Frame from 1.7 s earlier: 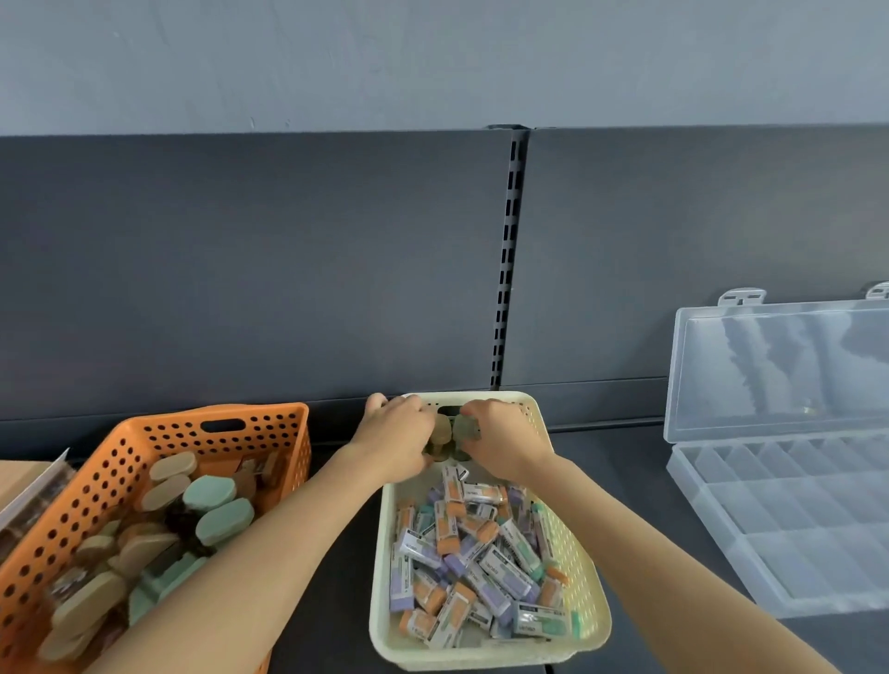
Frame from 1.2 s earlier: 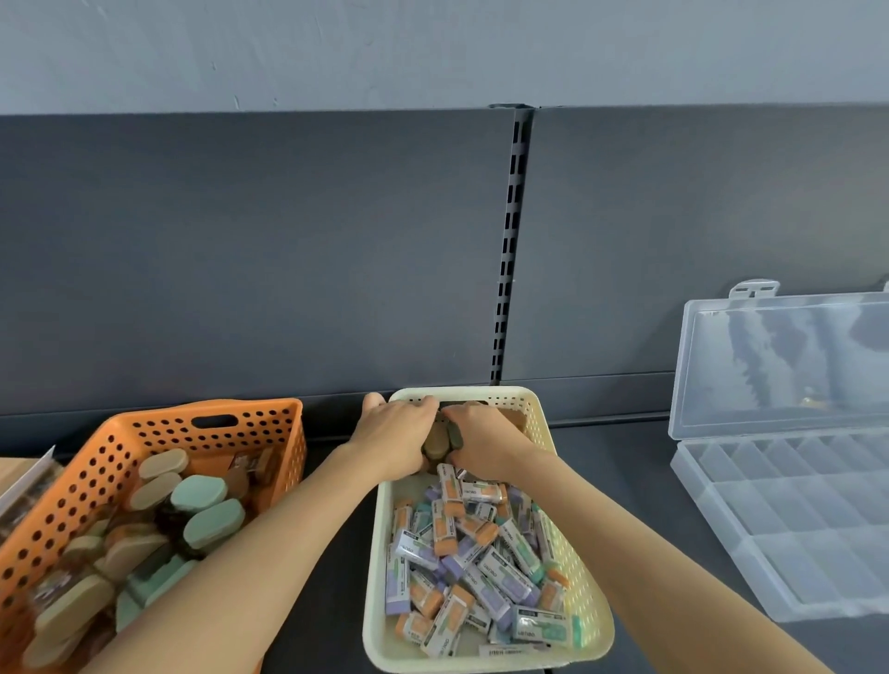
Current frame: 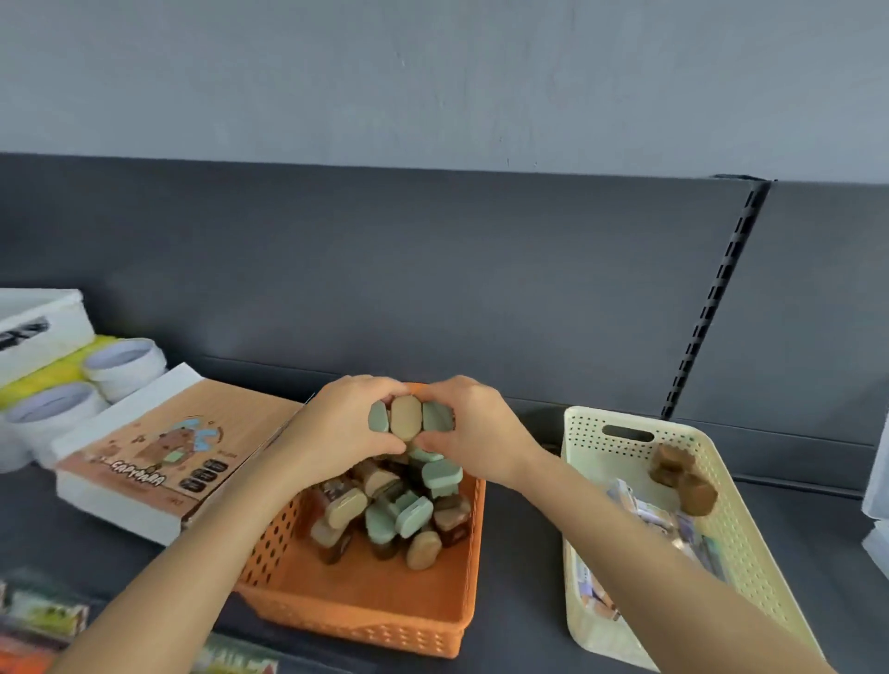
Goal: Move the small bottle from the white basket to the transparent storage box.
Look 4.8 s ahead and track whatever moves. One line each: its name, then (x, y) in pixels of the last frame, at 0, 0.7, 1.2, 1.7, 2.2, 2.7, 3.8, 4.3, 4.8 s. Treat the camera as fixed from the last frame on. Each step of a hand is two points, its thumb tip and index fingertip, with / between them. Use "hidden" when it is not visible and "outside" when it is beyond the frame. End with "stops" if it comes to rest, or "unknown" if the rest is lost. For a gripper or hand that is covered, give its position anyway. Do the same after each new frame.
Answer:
bunch of green and tan capped bottles: (408, 417) (389, 440) hidden hidden hidden hidden hidden hidden hidden
bunch of brown bottles: (682, 477) (682, 477) (682, 477) (682, 477) (700, 485) (677, 456) (438, 434) hidden hidden
left hand: (407, 442)/(417, 386) (392, 465)/(393, 397) (506, 474)/(505, 394) (657, 489)/(656, 437) (721, 521)/(702, 476) (689, 482)/(686, 448) (447, 447)/(444, 398) (609, 498)/(611, 451) (664, 501)/(662, 476)
right hand: (418, 432)/(402, 399) (395, 456)/(387, 410) (526, 462)/(529, 409) (702, 488)/(688, 467) (745, 467)/(713, 439) (737, 489)/(724, 468) (698, 510)/(703, 487) (714, 509)/(705, 487) (745, 513)/(710, 479)

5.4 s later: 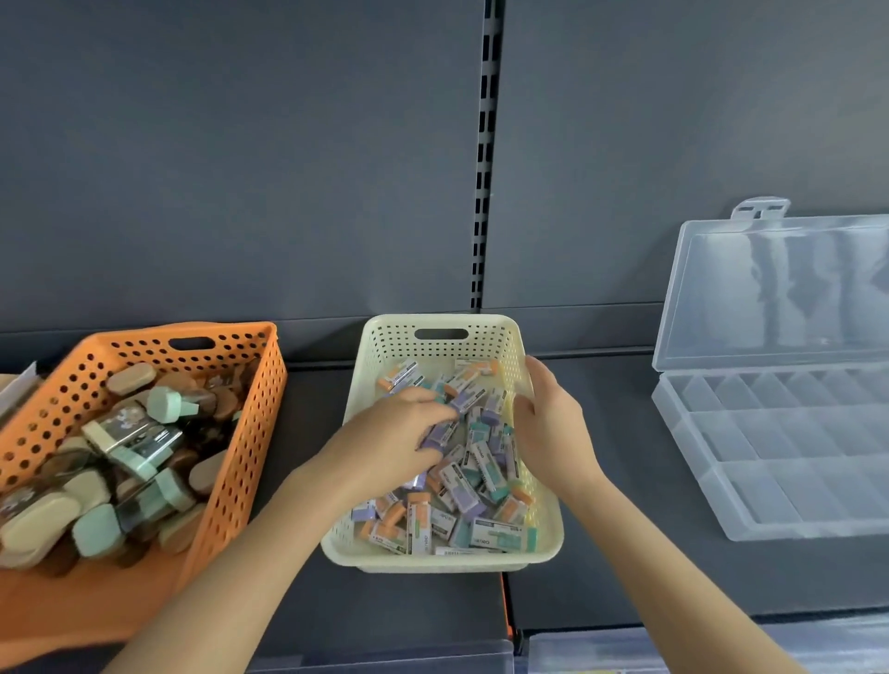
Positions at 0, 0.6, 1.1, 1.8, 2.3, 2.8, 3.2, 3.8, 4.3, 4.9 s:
small orange labeled bottle: hidden hidden hidden hidden (631, 400) (730, 368) (698, 379) (691, 386) stops
small teal labeled bottle: hidden hidden hidden (510, 456) (681, 446) (787, 365) (736, 373) (726, 381) stops
left hand: (440, 444)/(463, 404) (419, 461)/(432, 443) (388, 437)/(407, 428) (398, 406)/(416, 402) (632, 385)/(648, 362) (716, 360)/(737, 354) (695, 363)/(702, 357) (692, 370)/(690, 357) (663, 353)/(655, 323) (473, 410)/(460, 386)
right hand: (530, 398)/(504, 366) (486, 455)/(461, 415) (470, 440)/(465, 423) (515, 454)/(513, 457) (687, 432)/(687, 416) (785, 364)/(774, 360) (742, 362)/(728, 357) (726, 366)/(713, 358) (699, 349)/(681, 317) (534, 379)/(509, 360)

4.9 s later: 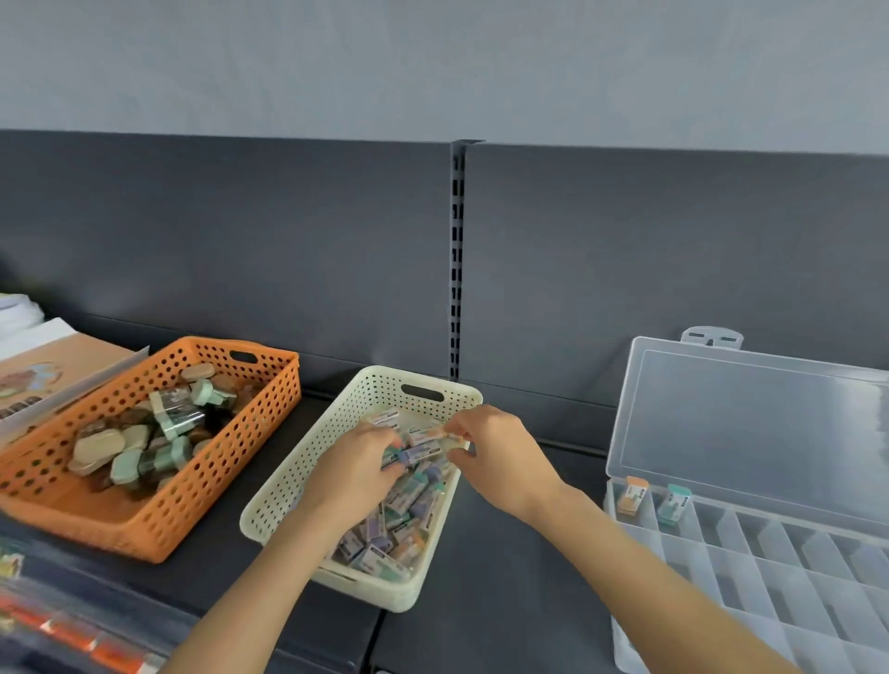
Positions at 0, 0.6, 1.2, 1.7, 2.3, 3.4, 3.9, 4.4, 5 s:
small purple labeled bottle: hidden hidden hidden (509, 432) (729, 485) (718, 513) (713, 512) stops
small green labeled bottle: hidden hidden (424, 437) (561, 433) (776, 497) (754, 521) stops
left hand: (407, 456)/(406, 434) (389, 479)/(384, 460) (370, 467)/(384, 456) (495, 421)/(496, 420) (734, 472)/(727, 475) (734, 497)/(719, 490) (652, 472)/(640, 426) (459, 447)/(455, 415) (390, 505)/(385, 476)
right hand: (455, 441)/(444, 421) (396, 480)/(421, 478) (416, 443)/(418, 432) (571, 421)/(564, 412) (781, 485)/(772, 468) (759, 515)/(747, 493) (684, 468)/(675, 429) (506, 449)/(499, 416) (425, 442)/(416, 434)

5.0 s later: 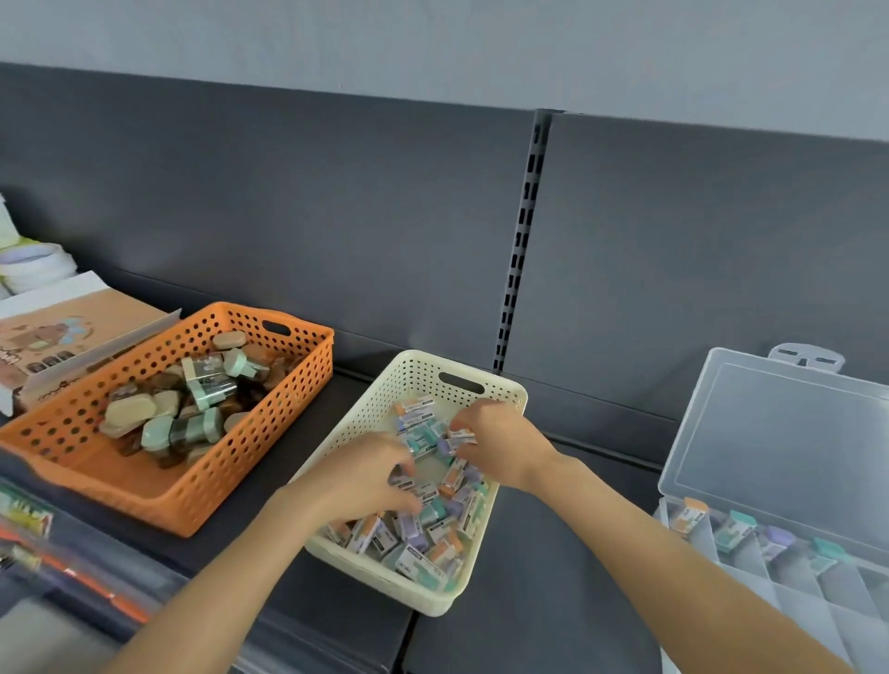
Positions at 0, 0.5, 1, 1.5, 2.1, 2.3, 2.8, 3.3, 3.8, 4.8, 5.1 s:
small purple labeled bottle: hidden hidden (424, 458) (614, 477) outside outside outside outside (885, 578) stops
small purple labeled bottle: hidden hidden (470, 414) (691, 470) outside outside outside outside stops
left hand: (428, 502)/(421, 469) (432, 544)/(419, 495) (446, 479)/(438, 460) (602, 472)/(626, 457) (878, 535)/outside outside outside outside outside (504, 458)/(499, 420) (413, 447)/(419, 422)
right hand: (465, 438)/(454, 427) (457, 443)/(452, 445) (470, 412)/(473, 405) (674, 445)/(682, 446) outside outside outside outside outside (562, 470)/(559, 435) (487, 456)/(486, 427)

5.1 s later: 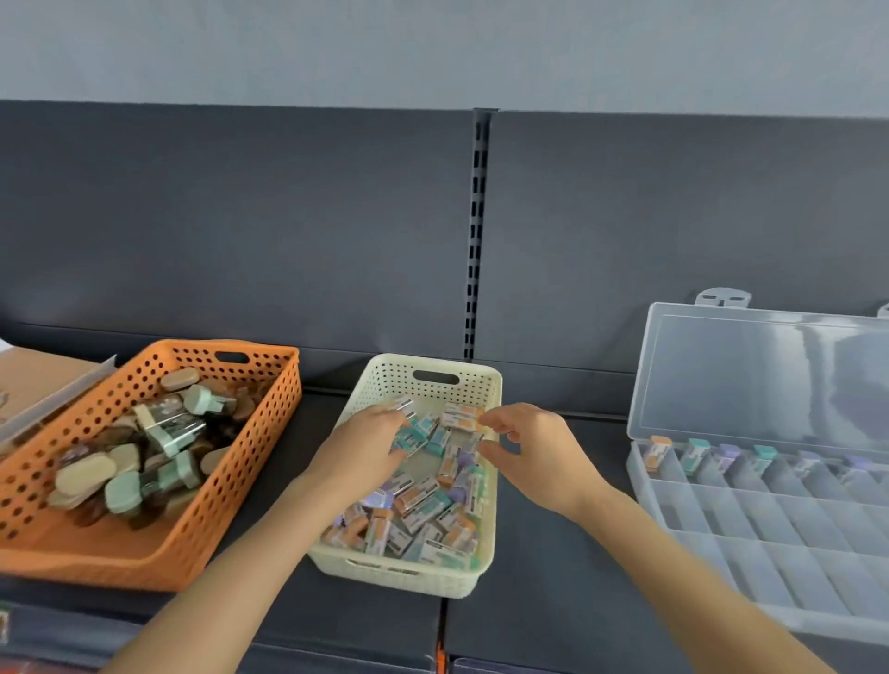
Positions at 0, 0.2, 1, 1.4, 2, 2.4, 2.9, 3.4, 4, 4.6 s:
small teal labeled bottle: hidden hidden (386, 419) (387, 416) (526, 415) (719, 439) outside outside outside (883, 472)
small teal labeled bottle: hidden hidden hidden (420, 407) (577, 403) (778, 451) outside outside outside outside
left hand: (406, 446)/(405, 422) (392, 456)/(393, 445) (394, 428)/(395, 402) (404, 429)/(394, 404) (532, 427)/(523, 414) (734, 441)/(728, 419) outside outside outside/(887, 452) outside/(880, 431)
right hand: (483, 436)/(475, 411) (470, 432)/(465, 411) (441, 430)/(425, 427) (425, 408)/(429, 412) (579, 405)/(578, 395) (764, 440)/(768, 430) outside outside outside outside

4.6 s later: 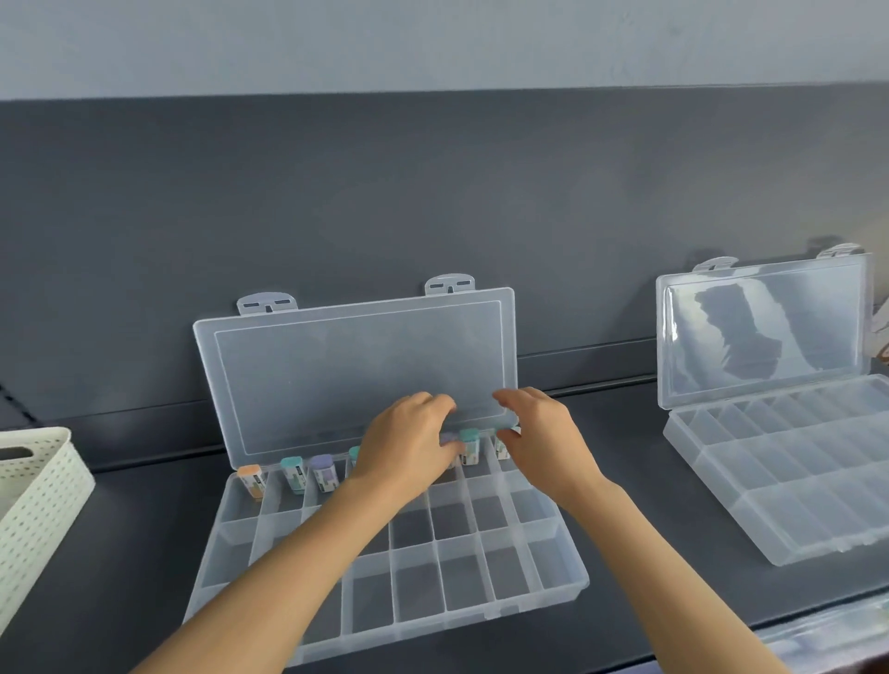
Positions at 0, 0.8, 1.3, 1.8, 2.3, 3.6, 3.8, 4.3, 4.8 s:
small teal labeled bottle: hidden hidden hidden hidden outside outside outside (163, 506) (127, 550)
small orange labeled bottle: hidden hidden hidden hidden hidden outside (78, 537) (236, 511) (233, 541)
left hand: (463, 431)/(453, 405) (63, 511)/(72, 451) outside outside outside outside outside (166, 507)/(170, 478) (132, 550)/(129, 520)
right hand: (503, 425)/(494, 387) (143, 486)/(159, 435) outside outside outside outside (102, 522)/(86, 518) (235, 490)/(240, 493) (225, 512)/(224, 517)

